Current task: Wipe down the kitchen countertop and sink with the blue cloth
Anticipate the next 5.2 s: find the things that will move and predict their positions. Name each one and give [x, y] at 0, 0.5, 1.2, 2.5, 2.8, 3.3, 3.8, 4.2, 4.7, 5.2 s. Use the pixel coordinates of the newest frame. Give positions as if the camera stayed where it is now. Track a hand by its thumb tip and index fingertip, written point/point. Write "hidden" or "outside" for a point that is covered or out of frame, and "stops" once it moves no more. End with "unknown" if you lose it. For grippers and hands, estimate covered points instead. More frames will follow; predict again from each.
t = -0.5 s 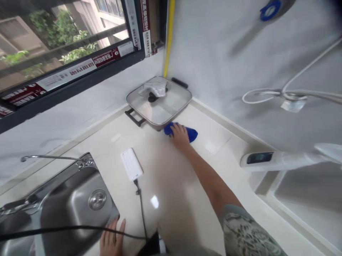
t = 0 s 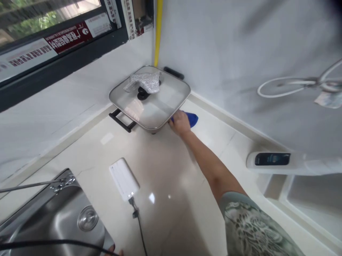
blue cloth: [185, 119] [213, 126] [186, 203] [111, 134] [86, 159] [92, 154] [127, 142] [160, 170] [205, 249] outside
right hand: [170, 121]/[171, 113] [201, 125]/[203, 117] [176, 211]/[168, 197] [103, 142]/[100, 133] [86, 171]/[75, 167] [95, 162]/[84, 164] [123, 149]/[119, 143] [156, 178]/[149, 169] outside/[188, 249] outside

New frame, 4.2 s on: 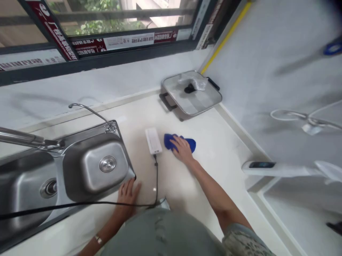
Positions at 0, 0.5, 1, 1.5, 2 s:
blue cloth: [180, 143] [196, 199] outside [231, 231] [177, 174]
left hand: [140, 199]/[140, 182] [145, 203]/[141, 180] stops
right hand: [174, 147]/[171, 140] [191, 209]/[184, 196] outside [218, 221]/[228, 215] [167, 178]/[169, 166]

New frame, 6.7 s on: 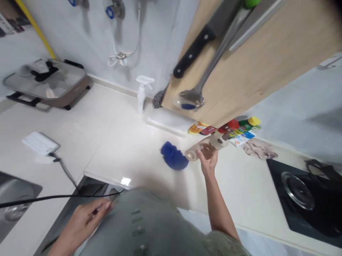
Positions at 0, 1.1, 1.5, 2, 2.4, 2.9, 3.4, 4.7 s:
translucent brown water bottle: [202, 149] hidden hidden outside hidden hidden outside hidden
right hand: [196, 151]/[205, 144] [37, 233]/[15, 219] [1, 243]/outside outside outside outside outside [44, 205]/[39, 177]

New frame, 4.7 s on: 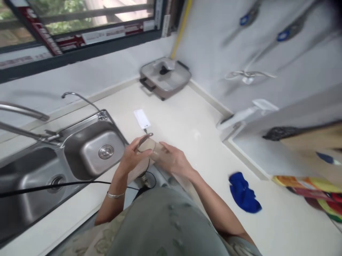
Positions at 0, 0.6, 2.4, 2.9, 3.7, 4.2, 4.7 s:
blue cloth: [244, 193] [244, 193] [244, 193] [244, 193] [240, 180] [245, 210] [192, 142]
translucent brown water bottle: [167, 158] [263, 220] [330, 215] [335, 224] [331, 229] stops
beige bottle lid with brown strap: [145, 144] [309, 206] outside outside outside stops
left hand: [151, 151]/[149, 136] [285, 203]/[273, 180] [296, 223]/[292, 213] [283, 225]/[270, 213] [272, 248]/[273, 236] [164, 227]/[163, 229] [126, 177]/[127, 175]
right hand: [159, 164]/[158, 143] [275, 227]/[252, 197] [332, 211]/[340, 217] [331, 217]/outside [231, 179]/[235, 170] [240, 207]/[240, 196] [187, 143]/[187, 135]

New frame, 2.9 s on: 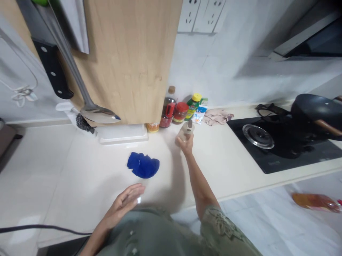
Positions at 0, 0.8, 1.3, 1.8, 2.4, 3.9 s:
blue cloth: [143, 165] [140, 163] [157, 180] [82, 181] [82, 185] [50, 144]
left hand: [137, 199]/[141, 186] outside/[132, 224] outside outside outside outside
right hand: [177, 135]/[189, 129] [129, 175]/[127, 165] [148, 188]/[146, 177] [69, 194]/[65, 186] [64, 197]/[66, 183] [31, 152]/[34, 144]

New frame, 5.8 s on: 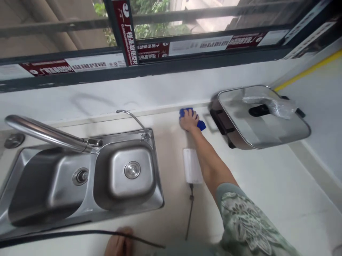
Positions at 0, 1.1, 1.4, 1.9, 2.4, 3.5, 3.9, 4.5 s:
blue cloth: [192, 119] [167, 177] [171, 188] [168, 158] [234, 191] outside [222, 228] outside
left hand: [126, 238]/[130, 232] [128, 236]/[132, 233] [128, 236]/[132, 233] [128, 235]/[132, 233] [129, 234]/[132, 231] [175, 200]/[178, 199] [176, 201]/[178, 199] [150, 218]/[153, 211]
right hand: [184, 118]/[185, 111] [157, 180]/[157, 168] [159, 190]/[159, 176] [159, 155]/[159, 147] [247, 190]/[244, 175] outside [208, 227]/[209, 211] outside

